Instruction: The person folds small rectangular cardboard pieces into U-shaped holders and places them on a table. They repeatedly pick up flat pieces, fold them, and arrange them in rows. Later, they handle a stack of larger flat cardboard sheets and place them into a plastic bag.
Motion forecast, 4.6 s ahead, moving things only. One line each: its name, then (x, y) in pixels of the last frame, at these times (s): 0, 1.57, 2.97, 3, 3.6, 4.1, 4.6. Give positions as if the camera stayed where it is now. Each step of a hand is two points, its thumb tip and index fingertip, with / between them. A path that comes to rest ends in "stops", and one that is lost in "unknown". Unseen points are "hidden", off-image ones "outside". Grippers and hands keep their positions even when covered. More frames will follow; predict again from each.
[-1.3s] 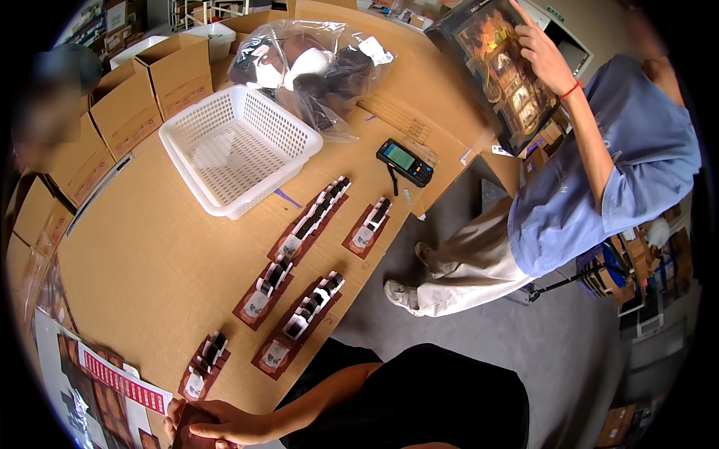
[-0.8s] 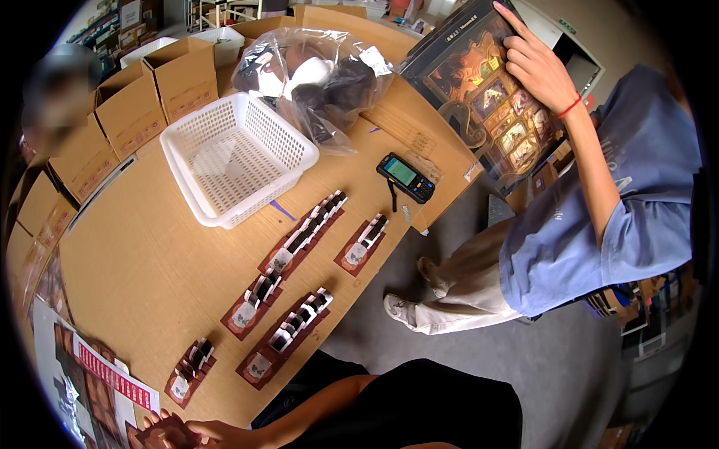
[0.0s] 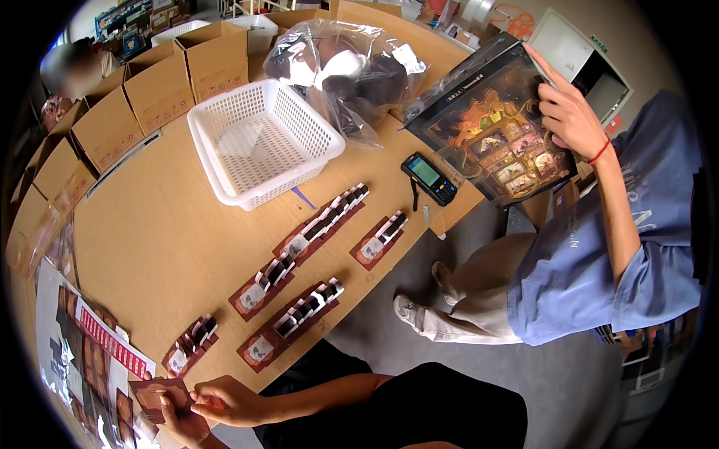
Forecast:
stack of brown cards: (161, 400) (216, 350) (240, 387) (245, 383) (246, 383) (234, 386) (233, 385)
left hand: (159, 399)/(147, 377) (224, 354)/(221, 329) (262, 420)/(234, 372) (259, 427)/(234, 369) (231, 401)/(218, 368) (217, 399)/(212, 372) (217, 398)/(211, 365)
right hand: (195, 408)/(204, 403) (245, 323)/(251, 323) (263, 386)/(244, 345) (268, 381)/(250, 344) (256, 386)/(241, 362) (247, 386)/(235, 364) (242, 381)/(232, 358)

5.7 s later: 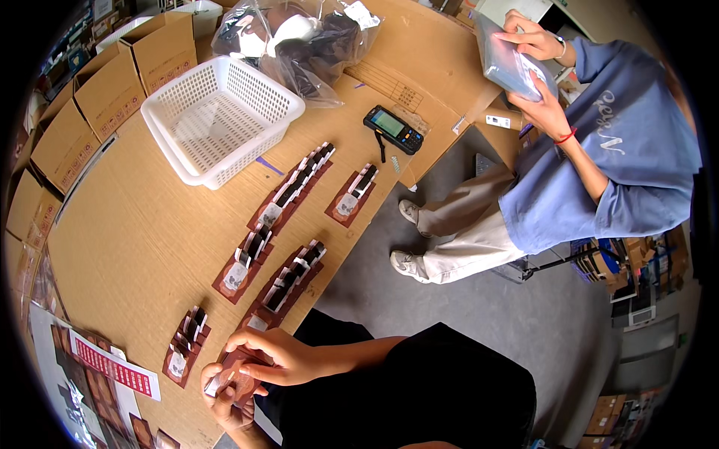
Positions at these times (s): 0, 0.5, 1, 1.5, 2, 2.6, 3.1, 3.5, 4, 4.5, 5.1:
stack of brown cards: (236, 376) (236, 376) (237, 375) (237, 375) (234, 373) (231, 370) (218, 350) (223, 352) (220, 367) (218, 376) (222, 368)
left hand: (229, 388)/(214, 361) (228, 390)/(214, 361) (230, 390)/(216, 361) (231, 389)/(217, 361) (232, 385)/(218, 356) (228, 399)/(211, 357) (218, 366)/(197, 326) (220, 358)/(203, 327) (221, 365)/(207, 331) (232, 387)/(211, 335) (232, 361)/(215, 333)
right hand: (244, 369)/(233, 350) (246, 369)/(231, 349) (245, 367)/(234, 349) (247, 369)/(234, 349) (248, 366)/(231, 345) (245, 364)/(226, 339) (228, 317)/(214, 291) (244, 306)/(234, 291) (250, 305)/(241, 297) (249, 312)/(241, 304) (243, 331)/(235, 308)

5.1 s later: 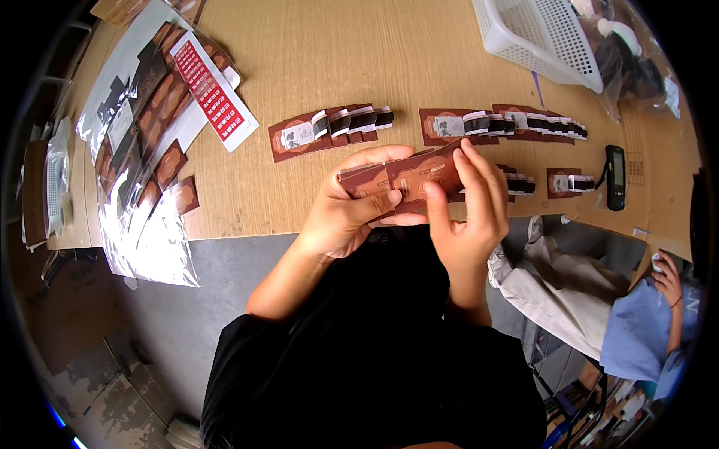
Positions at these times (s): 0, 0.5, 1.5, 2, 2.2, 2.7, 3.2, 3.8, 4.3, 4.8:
stack of brown cards: (371, 185) (319, 208) (235, 207) stops
brown card with black-and-white strip: (428, 175) (460, 205) (407, 216) (392, 197) (389, 193) (393, 187) (376, 196) (380, 199) (365, 205) (375, 212)
left hand: (398, 192)/(408, 149) (315, 204)/(317, 167) (373, 232)/(371, 224) (374, 229)/(376, 224) (377, 227)/(377, 222) (381, 220)/(374, 216) (355, 211)/(344, 209) (370, 219)/(354, 217) (342, 212)/(327, 208) (348, 215)/(334, 204)
right hand: (437, 179)/(463, 154) (482, 199)/(497, 181) (428, 206)/(440, 191) (385, 213)/(411, 180) (387, 212)/(406, 182) (397, 200)/(404, 202) (416, 197)/(420, 195) (404, 197)/(411, 199) (430, 188)/(436, 200) (418, 209)/(431, 192)

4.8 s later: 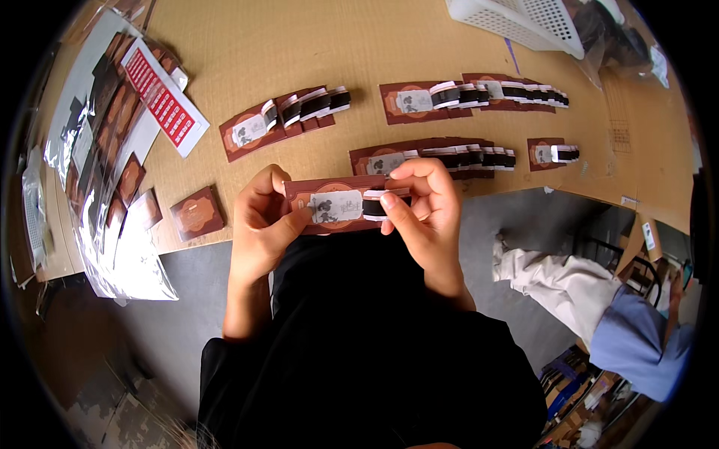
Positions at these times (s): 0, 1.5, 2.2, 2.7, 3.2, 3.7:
brown card with black-and-white strip: (336, 205) (439, 231) (471, 188) (229, 163) (228, 157) (241, 134)
left hand: (307, 211)/(290, 201) (389, 250)/(381, 232) (233, 218)/(222, 193) (230, 204)/(191, 153) (226, 189)/(196, 143) (236, 164)/(213, 117)
right hand: (384, 197)/(397, 177) (474, 233)/(485, 216) (491, 194)/(497, 162) (266, 164)/(271, 158) (275, 155)/(274, 154) (321, 189)/(315, 186)

